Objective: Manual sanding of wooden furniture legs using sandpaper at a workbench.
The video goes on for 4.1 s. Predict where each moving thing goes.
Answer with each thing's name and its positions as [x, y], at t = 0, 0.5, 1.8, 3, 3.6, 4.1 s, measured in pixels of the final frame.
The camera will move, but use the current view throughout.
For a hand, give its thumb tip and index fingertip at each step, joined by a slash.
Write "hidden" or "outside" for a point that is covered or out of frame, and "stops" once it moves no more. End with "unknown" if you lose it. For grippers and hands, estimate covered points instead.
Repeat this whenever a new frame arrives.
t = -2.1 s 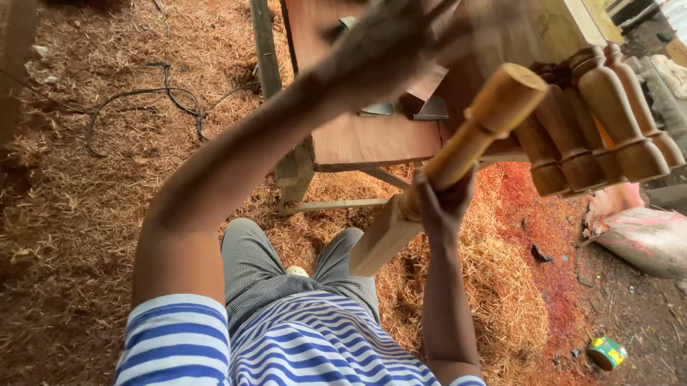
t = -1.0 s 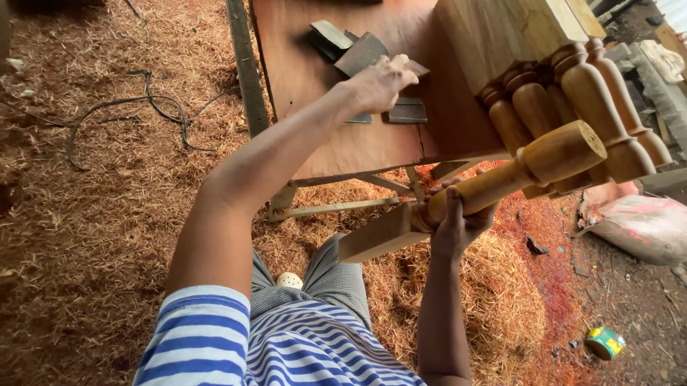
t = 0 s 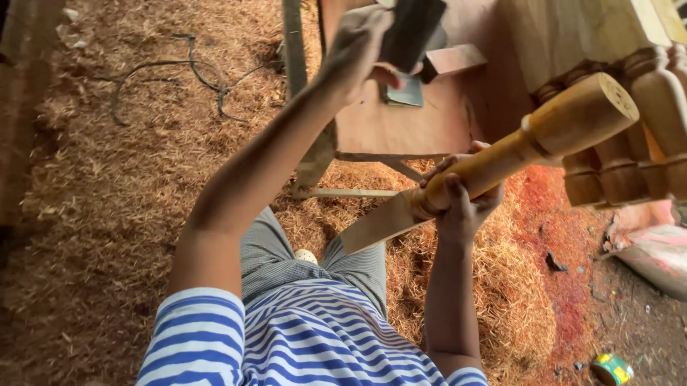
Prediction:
turned wooden furniture leg: [483, 172] [371, 150] [341, 124] [332, 118] [324, 119] [321, 112]
folded dark sandpaper pad: [411, 32] [202, 191] [255, 197] hidden [263, 172] hidden
left hand: [387, 17]/[404, 24] [203, 173]/[226, 171] [297, 191]/[296, 157] [290, 174]/[291, 144] [297, 176]/[297, 152] [292, 170]/[291, 132]
right hand: [451, 175]/[477, 145] [340, 159]/[370, 115] [321, 132]/[337, 92] [316, 132]/[327, 86] [316, 126]/[326, 83] [309, 121]/[317, 85]

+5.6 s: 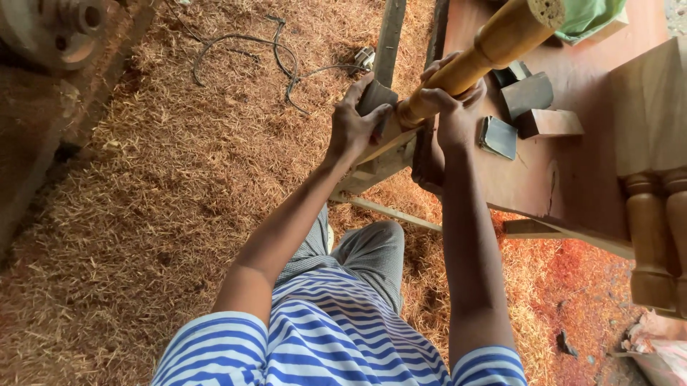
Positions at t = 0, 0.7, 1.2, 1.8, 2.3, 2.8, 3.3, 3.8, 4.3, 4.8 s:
folded dark sandpaper pad: [377, 100] [388, 88] [386, 86] [393, 71] [396, 69] [394, 73] [394, 73] [395, 69] [395, 70] [392, 76]
left hand: [389, 110]/[369, 74] [398, 98]/[380, 65] [395, 95]/[381, 64] [399, 79]/[388, 49] [400, 79]/[389, 49] [401, 79]/[389, 50] [399, 81]/[389, 50] [400, 75]/[391, 47] [398, 79]/[389, 50] [394, 81]/[383, 54]
right hand: [428, 94]/[442, 66] [428, 61]/[435, 61] [434, 59]/[438, 59] [434, 56]/[442, 53] [434, 58]/[440, 57] [433, 60]/[440, 58] [432, 57]/[438, 57] [432, 59]/[439, 56] stops

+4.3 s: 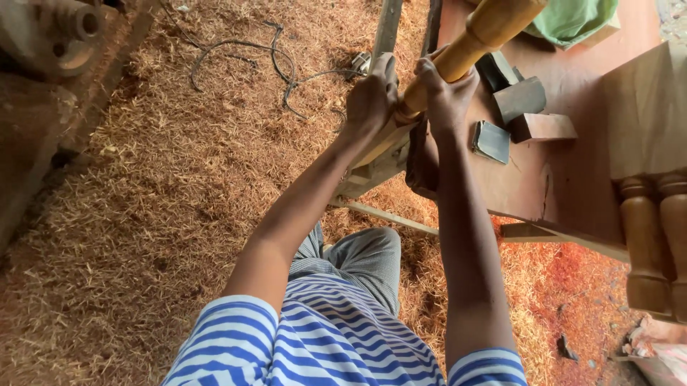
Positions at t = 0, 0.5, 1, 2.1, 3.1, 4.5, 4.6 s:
folded dark sandpaper pad: [389, 73] [385, 79] [387, 78] [383, 86] [378, 95] [370, 103] [362, 113]
left hand: [392, 82]/[382, 54] [388, 84]/[375, 57] [394, 84]/[380, 54] [387, 91]/[373, 63] [383, 99]/[373, 75] [378, 104]/[369, 92] [367, 112]/[358, 98]
right hand: [424, 63]/[429, 61] [420, 65]/[428, 62] [422, 64]/[427, 63] [420, 66]/[425, 66] [418, 73]/[428, 62] stops

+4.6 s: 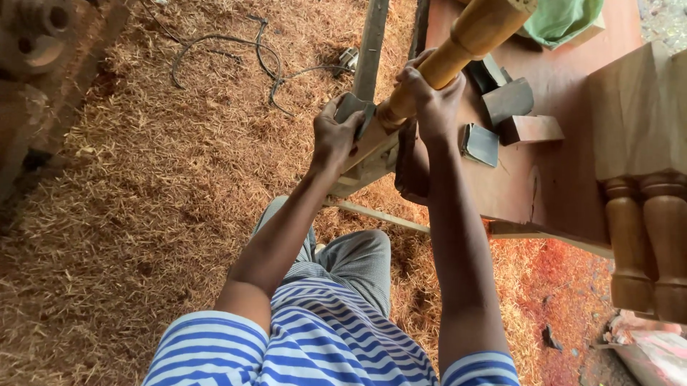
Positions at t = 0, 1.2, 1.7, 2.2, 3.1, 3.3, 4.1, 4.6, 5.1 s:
folded dark sandpaper pad: [355, 112] [367, 87] [369, 90] [370, 86] [369, 86] [368, 100] [370, 83] [365, 85] [364, 92]
left hand: [360, 111]/[351, 96] [373, 93]/[353, 67] [375, 90]/[360, 65] [379, 88]/[362, 64] [376, 91]/[357, 63] [374, 104]/[355, 77] [379, 87]/[361, 61] [373, 89]/[360, 69] [370, 89]/[357, 73]
right hand: [410, 75]/[418, 66] [409, 67]/[417, 62] [410, 57]/[419, 58] stops

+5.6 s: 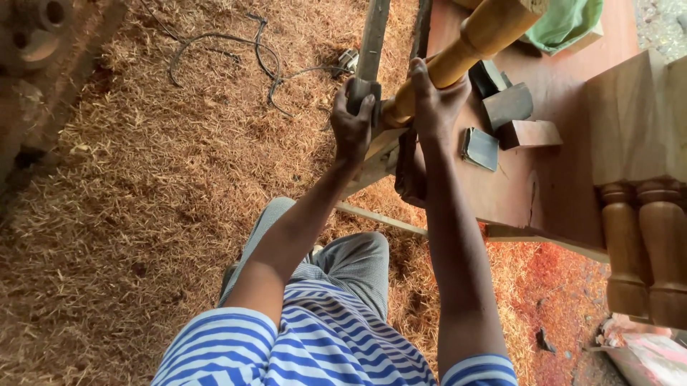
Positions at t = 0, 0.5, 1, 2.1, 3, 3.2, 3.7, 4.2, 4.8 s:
folded dark sandpaper pad: [364, 98] [366, 96] [365, 105] [366, 97] [380, 89] [377, 113] [331, 115] [356, 146] [367, 138]
left hand: [371, 96]/[354, 77] [372, 95]/[358, 76] [371, 101]/[356, 88] [373, 103]/[357, 77] [383, 101]/[371, 78] [376, 118]/[370, 91] [324, 113]/[332, 115] [355, 144]/[365, 125] [358, 149]/[366, 119]
right hand: [417, 61]/[426, 63] [417, 61]/[427, 62] [416, 66]/[419, 69] [413, 85]/[423, 70] stops

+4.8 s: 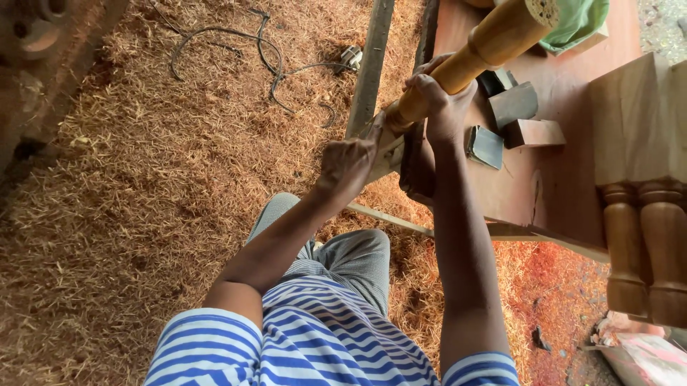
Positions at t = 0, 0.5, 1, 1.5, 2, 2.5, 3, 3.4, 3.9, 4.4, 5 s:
folded dark sandpaper pad: [372, 134] [379, 147] [377, 136] [374, 134] [369, 139] [373, 110] [376, 112] [377, 116] [380, 116] [376, 118] [367, 133]
left hand: [363, 145]/[372, 115] [371, 161]/[386, 129] [386, 146]/[383, 140] [373, 145]/[380, 131] [362, 153]/[381, 135] [378, 113]/[375, 86] [380, 112]/[379, 86] [380, 114]/[380, 90] [384, 117]/[383, 93] [377, 120]/[376, 99] [369, 137]/[362, 113]
right hand: [423, 79]/[429, 71] [423, 75]/[427, 67] [424, 76]/[431, 67] [423, 77]/[428, 68] [421, 77]/[427, 67] [423, 75]/[428, 68] [424, 81]/[433, 67] [428, 90]/[434, 73] [432, 87]/[440, 72] [428, 88]/[434, 73] [439, 83]/[435, 76]

